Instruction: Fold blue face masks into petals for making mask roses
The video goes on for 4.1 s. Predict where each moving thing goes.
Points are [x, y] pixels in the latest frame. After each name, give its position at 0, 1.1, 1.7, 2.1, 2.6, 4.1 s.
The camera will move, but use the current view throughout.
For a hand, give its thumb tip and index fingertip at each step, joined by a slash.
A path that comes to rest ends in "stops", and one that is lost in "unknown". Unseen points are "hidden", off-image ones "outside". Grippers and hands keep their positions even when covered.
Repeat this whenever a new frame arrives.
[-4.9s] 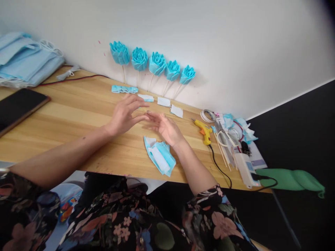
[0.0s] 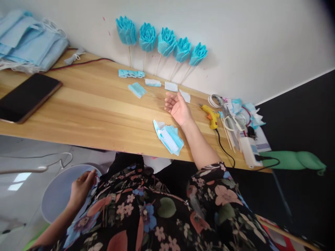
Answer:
white and blue mask piece: hidden [159, 132] [160, 108] [170, 92] [165, 94] [167, 96]
left hand: [97, 171]/[95, 183] [105, 169]/[97, 186] [131, 110]/[128, 130] [163, 84]/[164, 87] [164, 94]/[162, 82] [151, 83]/[151, 73]
right hand: [177, 89]/[167, 96] [160, 122]/[162, 126] [165, 102]/[167, 108] [174, 93]/[173, 95] [176, 94]/[172, 93] [172, 97]/[171, 91]

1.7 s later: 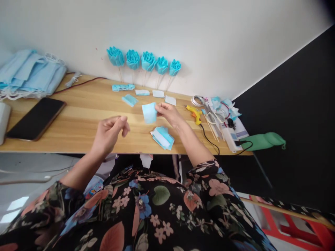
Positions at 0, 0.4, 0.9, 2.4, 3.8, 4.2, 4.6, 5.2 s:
flat blue mask piece: [130, 100] [130, 100] [130, 100] hidden [111, 91] [109, 90] [109, 87] [109, 87]
white and blue mask piece: [149, 113] [156, 99] [153, 101] [155, 103] [133, 104] [126, 98] [129, 98] [129, 98]
left hand: [127, 117]/[127, 132] [150, 94]/[151, 95] [152, 101]/[149, 92] [141, 94]/[139, 86] [104, 92]/[104, 95] [104, 92]/[100, 87] [101, 91]/[99, 86] [99, 89]/[101, 86]
right hand: [153, 108]/[156, 112] [159, 99]/[159, 101] [162, 100]/[159, 99] [159, 103]/[159, 98] [137, 101]/[134, 97] [132, 95]/[128, 92] [138, 84]/[134, 81] [146, 94]/[144, 93]

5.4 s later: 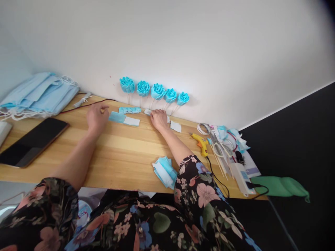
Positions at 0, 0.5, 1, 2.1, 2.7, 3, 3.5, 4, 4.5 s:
folded white mask piece: [168, 119] [166, 119] [164, 119] [163, 118] stops
folded white mask piece: [176, 127] [176, 127] [176, 127] [176, 127] [176, 127] [176, 127] [176, 127] [173, 122] [173, 120]
left hand: [105, 111]/[108, 108] [113, 112]/[118, 107] [125, 113]/[126, 113] [135, 119]/[138, 118] [135, 120]/[137, 121] [134, 120]/[137, 121] [134, 120]/[136, 121] stops
right hand: [152, 115]/[151, 115] [156, 116]/[153, 109] [171, 122]/[168, 116] [176, 116]/[172, 115] [168, 115]/[166, 116] [167, 114]/[165, 116] [175, 117]/[172, 116] [177, 119]/[175, 120] [179, 117]/[176, 115]

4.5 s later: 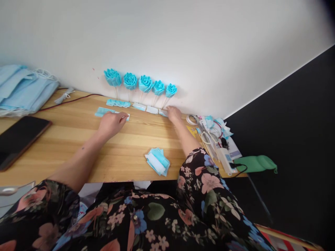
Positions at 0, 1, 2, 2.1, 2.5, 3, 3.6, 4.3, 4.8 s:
white and blue mask piece: [128, 117] [128, 117] [128, 117] [128, 117] [122, 112] [119, 111] stops
stack of cut mask pieces: [158, 162] [158, 162] [158, 162] [158, 162] [158, 162] [158, 162] [158, 162] [148, 145] [146, 137]
left hand: [124, 117]/[127, 117] [132, 124]/[132, 126] [105, 112]/[104, 106] [113, 116]/[113, 111] [115, 114]/[117, 110] [127, 118]/[132, 120] [140, 131]/[143, 135] [150, 128]/[153, 127] [146, 131]/[147, 120]
right hand: [169, 110]/[166, 108] [156, 128]/[158, 132] [155, 129]/[157, 132] [155, 129]/[156, 132] [156, 129]/[157, 132] [156, 127]/[156, 131] [161, 145]/[160, 147] [153, 139]/[149, 132] [152, 125]/[148, 123]

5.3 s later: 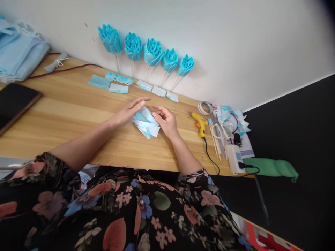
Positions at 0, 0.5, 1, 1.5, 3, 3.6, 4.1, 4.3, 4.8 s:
stack of cut mask pieces: [147, 123] [148, 126] [151, 124] [151, 127] [150, 129] [147, 144] stops
layered blue and white mask piece: hidden [149, 113] [169, 100] [168, 102] [158, 102] [171, 101] [156, 106] [154, 108] [151, 111]
right hand: [152, 113]/[150, 107] [156, 111]/[156, 105] [178, 101]/[177, 93] [179, 101]/[178, 95] [165, 106]/[167, 96] [177, 102]/[179, 94] [157, 110]/[160, 100] [155, 112]/[157, 102] [154, 112]/[156, 102]

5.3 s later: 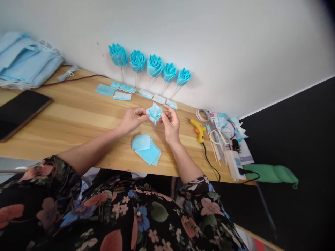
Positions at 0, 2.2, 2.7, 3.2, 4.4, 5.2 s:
right hand: [162, 112]/[164, 105] [162, 112]/[158, 107] [155, 116]/[155, 108] [158, 114]/[157, 109] [163, 111]/[162, 107] [166, 110]/[163, 104]

